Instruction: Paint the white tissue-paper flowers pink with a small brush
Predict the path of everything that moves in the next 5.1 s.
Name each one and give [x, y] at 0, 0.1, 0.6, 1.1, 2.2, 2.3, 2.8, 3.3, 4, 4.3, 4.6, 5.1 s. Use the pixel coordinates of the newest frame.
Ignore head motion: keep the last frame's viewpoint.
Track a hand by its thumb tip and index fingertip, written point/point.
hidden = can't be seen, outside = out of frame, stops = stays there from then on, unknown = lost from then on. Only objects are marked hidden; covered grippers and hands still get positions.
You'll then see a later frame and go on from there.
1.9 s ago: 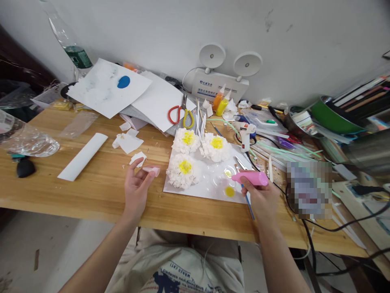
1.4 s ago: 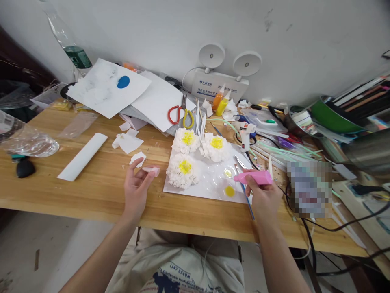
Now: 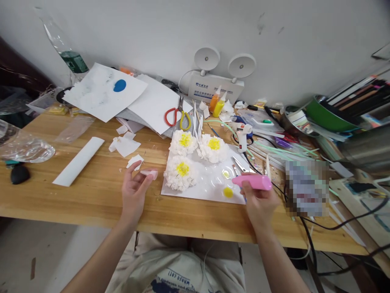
pink paint bottle: [254, 182] [250, 177] [252, 182] [253, 178] [256, 175] [256, 175] [258, 174] [260, 175] [256, 177] [252, 176] [250, 176] [250, 174]
right hand: [241, 179]/[244, 177] [241, 179]/[243, 176] [243, 182]/[245, 177] [246, 176]/[247, 178] [257, 172]/[252, 171] [260, 172]/[251, 171] [266, 168]/[256, 170] [267, 164]/[261, 173] [250, 172]/[244, 174] [240, 173]/[243, 173] [239, 171]/[241, 172] [240, 177]/[243, 170]

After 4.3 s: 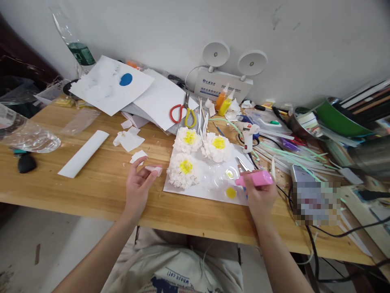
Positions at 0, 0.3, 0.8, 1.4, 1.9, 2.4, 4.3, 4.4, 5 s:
right hand: [245, 174]/[247, 174] [243, 173]/[245, 174] [244, 178]/[247, 171] [252, 177]/[253, 176] [258, 173]/[257, 179] [245, 181]/[249, 182] unknown

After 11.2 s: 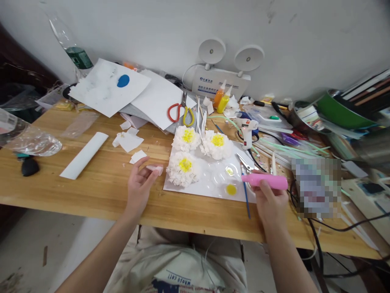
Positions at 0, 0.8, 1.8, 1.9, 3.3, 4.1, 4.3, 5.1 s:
pink paint bottle: [267, 181] [260, 189] [259, 186] stops
right hand: [261, 178]/[261, 176] [251, 192]/[254, 183] [255, 186]/[259, 182] [255, 186]/[259, 182] [253, 185]/[257, 182] stops

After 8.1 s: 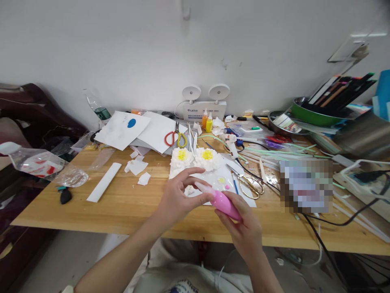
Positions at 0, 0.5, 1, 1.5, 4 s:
pink paint bottle: [225, 205] [208, 222] [201, 223] [196, 224] [203, 124]
translucent nozzle cap: [206, 190] [194, 203] [191, 200] [186, 198] [203, 115]
left hand: [215, 197]/[204, 173] [201, 218]/[201, 180] [192, 210]/[199, 189] [184, 203]/[188, 181] [202, 116]/[200, 109]
right hand: [219, 211]/[222, 194] [203, 229]/[201, 209] [205, 225]/[193, 213] [203, 217]/[187, 224] [252, 209]/[249, 201]

